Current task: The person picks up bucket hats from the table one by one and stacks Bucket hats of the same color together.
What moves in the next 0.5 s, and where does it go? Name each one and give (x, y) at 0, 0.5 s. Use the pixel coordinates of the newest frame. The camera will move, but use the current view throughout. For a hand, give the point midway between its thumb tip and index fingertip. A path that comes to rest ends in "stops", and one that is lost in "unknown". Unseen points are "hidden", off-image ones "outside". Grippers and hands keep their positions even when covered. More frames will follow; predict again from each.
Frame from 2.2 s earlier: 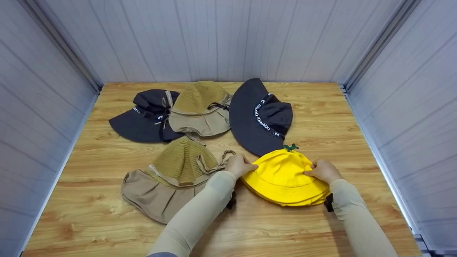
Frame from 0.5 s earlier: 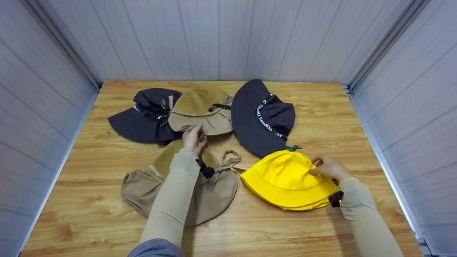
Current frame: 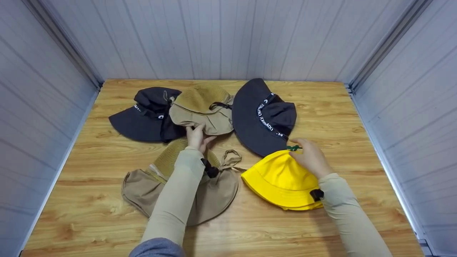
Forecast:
right hand: (288, 144) (263, 136)

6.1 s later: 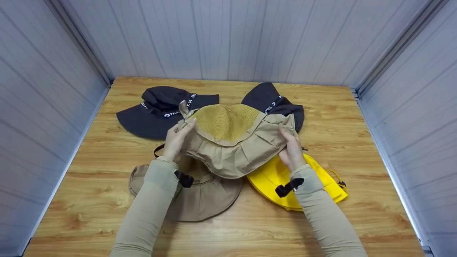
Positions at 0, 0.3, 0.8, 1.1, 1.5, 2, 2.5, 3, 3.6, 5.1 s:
tan bucket hat with knitted crown: (231, 138) (227, 142) (216, 151) (200, 157) (188, 171) (188, 175) stops
black bucket hat with lettered band: (274, 106) (274, 106) (274, 106) (274, 106) (274, 106) (274, 106) (274, 106) (274, 106) (274, 106) (268, 117)
left hand: (192, 120) (185, 131) (176, 134) (161, 136) (146, 147) (147, 158) (150, 159) (144, 158) (158, 141) (235, 123)
right hand: (279, 121) (274, 122) (263, 131) (253, 144) (240, 157) (237, 165) (235, 169) (234, 165) (251, 144) (261, 150)

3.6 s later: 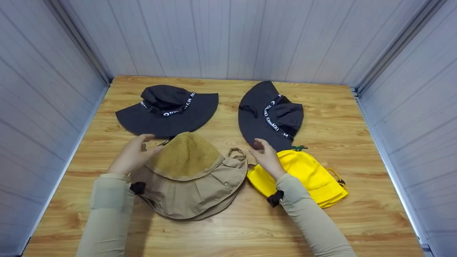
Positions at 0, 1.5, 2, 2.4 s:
black bucket hat with lettered band: (269, 117) (266, 116) (261, 116) (255, 116)
left hand: (157, 140) (234, 122) (232, 126) (236, 129)
right hand: (250, 143) (260, 148) stops

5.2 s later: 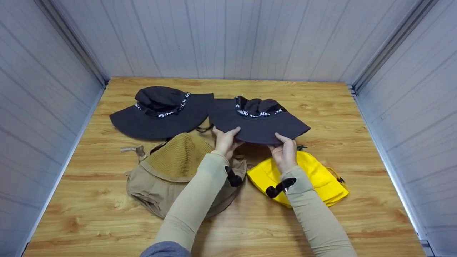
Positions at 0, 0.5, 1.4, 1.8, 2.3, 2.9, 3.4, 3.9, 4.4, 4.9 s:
black bucket hat with lettered band: (256, 119) (258, 119) (248, 119) (247, 121) (243, 121) stops
left hand: (226, 124) (223, 121) (219, 125) (217, 127) (214, 125) (207, 120) (201, 112) (179, 111) (155, 124) (151, 129)
right hand: (277, 129) (284, 129) (275, 130) (272, 132) (275, 137) (273, 141) stops

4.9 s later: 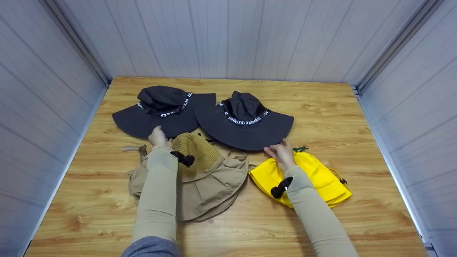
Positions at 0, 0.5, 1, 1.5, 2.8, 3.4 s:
black bucket hat with lettered band: (163, 112) (162, 112) (160, 114) (159, 117) (152, 116) (168, 110)
left hand: (153, 128) (156, 126) (154, 131) (151, 133) (144, 137) (156, 130)
right hand: (276, 142) (276, 142) (277, 142) (277, 142) (278, 141) (268, 131)

